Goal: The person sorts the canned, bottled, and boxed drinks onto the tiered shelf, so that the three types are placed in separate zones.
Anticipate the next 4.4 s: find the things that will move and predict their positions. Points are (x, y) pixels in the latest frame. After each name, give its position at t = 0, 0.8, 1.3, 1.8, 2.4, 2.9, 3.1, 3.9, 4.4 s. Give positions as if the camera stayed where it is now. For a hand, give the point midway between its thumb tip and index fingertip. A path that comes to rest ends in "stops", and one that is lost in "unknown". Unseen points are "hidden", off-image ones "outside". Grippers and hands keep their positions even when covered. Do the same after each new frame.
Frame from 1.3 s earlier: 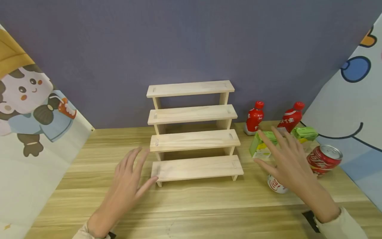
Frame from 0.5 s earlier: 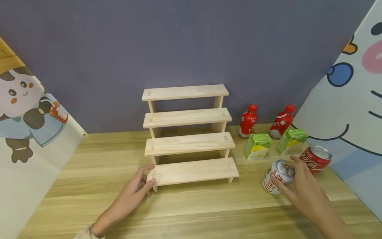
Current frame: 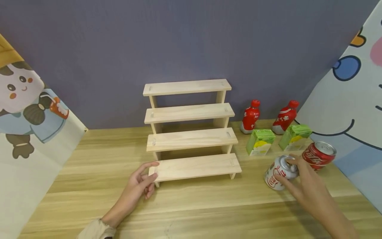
white Coca-Cola can: (281, 173) (282, 173) (281, 173) (277, 167) (272, 158) (263, 149) (258, 144) (241, 126) (225, 108)
right hand: (285, 171) (285, 172) (284, 173) (281, 169) (279, 159) (271, 151) (266, 147) (246, 130) (233, 111)

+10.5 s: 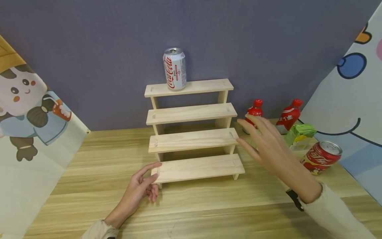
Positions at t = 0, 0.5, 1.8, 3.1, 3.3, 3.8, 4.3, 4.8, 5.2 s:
red Coca-Cola can: (322, 157) (322, 157) (322, 157) (318, 158) (318, 158) (320, 158) (317, 154) (310, 148) (305, 139)
right hand: (241, 130) (262, 141) (329, 148) (330, 157) (329, 158) (331, 154) (326, 149) (321, 145) (316, 136)

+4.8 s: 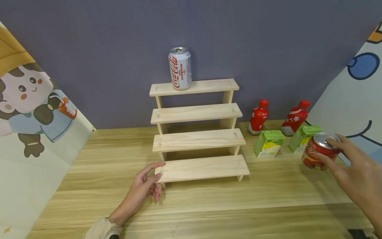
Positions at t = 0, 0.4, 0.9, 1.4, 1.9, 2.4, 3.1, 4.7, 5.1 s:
red Coca-Cola can: (321, 151) (316, 143) (306, 127) (290, 109) (268, 85) (244, 72) (227, 65) (224, 66) (224, 66)
right hand: (330, 147) (325, 139) (314, 125) (296, 106) (273, 79) (247, 61) (228, 52) (232, 58) (240, 67)

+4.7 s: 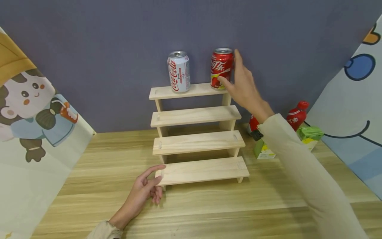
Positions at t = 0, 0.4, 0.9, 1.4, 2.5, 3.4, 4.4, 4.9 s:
right hand: (230, 61) (237, 69) (248, 80) (258, 92) (264, 123) (269, 139) (265, 136) (264, 137)

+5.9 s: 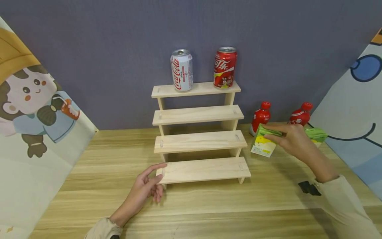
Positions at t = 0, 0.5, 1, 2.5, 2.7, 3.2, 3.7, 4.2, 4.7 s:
green and yellow juice box: (266, 141) (267, 137) (265, 131) (216, 111) (206, 108) (187, 104) (178, 103) stops
right hand: (268, 133) (269, 130) (269, 124) (216, 102) (205, 99) (182, 94) (173, 94) (173, 89) (174, 89)

